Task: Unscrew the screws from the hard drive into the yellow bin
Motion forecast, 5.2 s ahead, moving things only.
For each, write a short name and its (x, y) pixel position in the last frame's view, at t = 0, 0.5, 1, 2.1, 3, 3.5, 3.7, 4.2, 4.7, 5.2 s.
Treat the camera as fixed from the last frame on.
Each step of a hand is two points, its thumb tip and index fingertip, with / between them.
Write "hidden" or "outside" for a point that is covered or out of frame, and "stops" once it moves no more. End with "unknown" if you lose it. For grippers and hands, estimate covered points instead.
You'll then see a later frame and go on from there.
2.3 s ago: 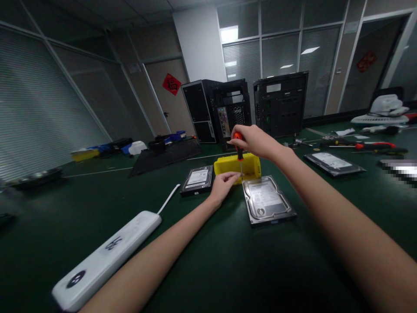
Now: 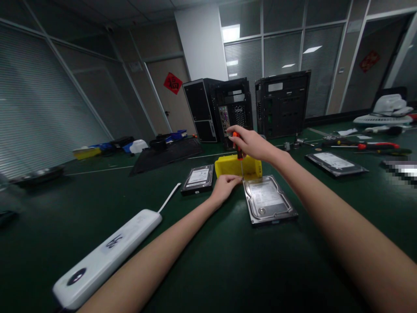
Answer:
right hand: (232, 138)/(227, 134) (236, 133)/(230, 137) (229, 142)/(233, 140) (234, 134)/(232, 143) (231, 134)/(235, 143) (229, 135)/(235, 143) (228, 138)/(234, 142) (229, 135)/(239, 142) (236, 132)/(235, 131) (233, 133)/(236, 131)

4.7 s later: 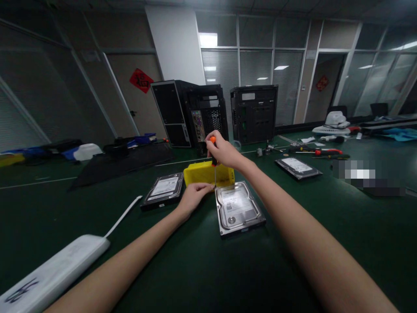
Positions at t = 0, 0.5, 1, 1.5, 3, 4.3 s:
orange and black screwdriver: (214, 160) (215, 157) (300, 144) (316, 167) (209, 162) (205, 165)
right hand: (207, 142)/(206, 140) (203, 143)/(208, 140) (291, 128)/(294, 124) (305, 153)/(307, 148) (201, 157)/(203, 153) (196, 160)/(201, 156)

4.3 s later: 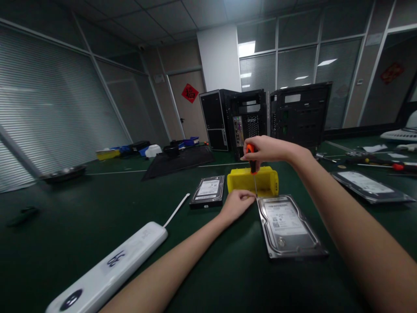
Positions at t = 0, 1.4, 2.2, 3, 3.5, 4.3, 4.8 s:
orange and black screwdriver: (253, 167) (255, 167) (257, 168) (254, 168) (260, 166) (261, 167) (271, 169)
right hand: (244, 161)/(249, 158) (242, 146)/(252, 159) (247, 159)/(252, 158) (242, 154)/(248, 159) (248, 156)/(261, 159) (257, 158)/(261, 160) (271, 171)/(266, 170)

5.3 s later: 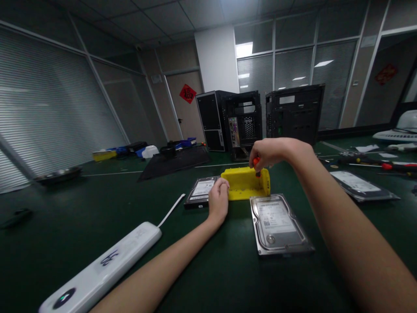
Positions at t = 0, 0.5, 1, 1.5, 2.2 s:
orange and black screwdriver: (257, 170) (247, 174) (249, 173) (256, 161) (245, 174)
left hand: (226, 185)/(231, 189) (230, 186)/(231, 192) (238, 190)/(241, 196) (245, 194)/(243, 196) (239, 190)/(241, 191)
right hand: (258, 173)/(254, 170) (251, 175)/(244, 172) (251, 177)/(246, 172) (256, 156)/(256, 156) (246, 176)/(243, 172)

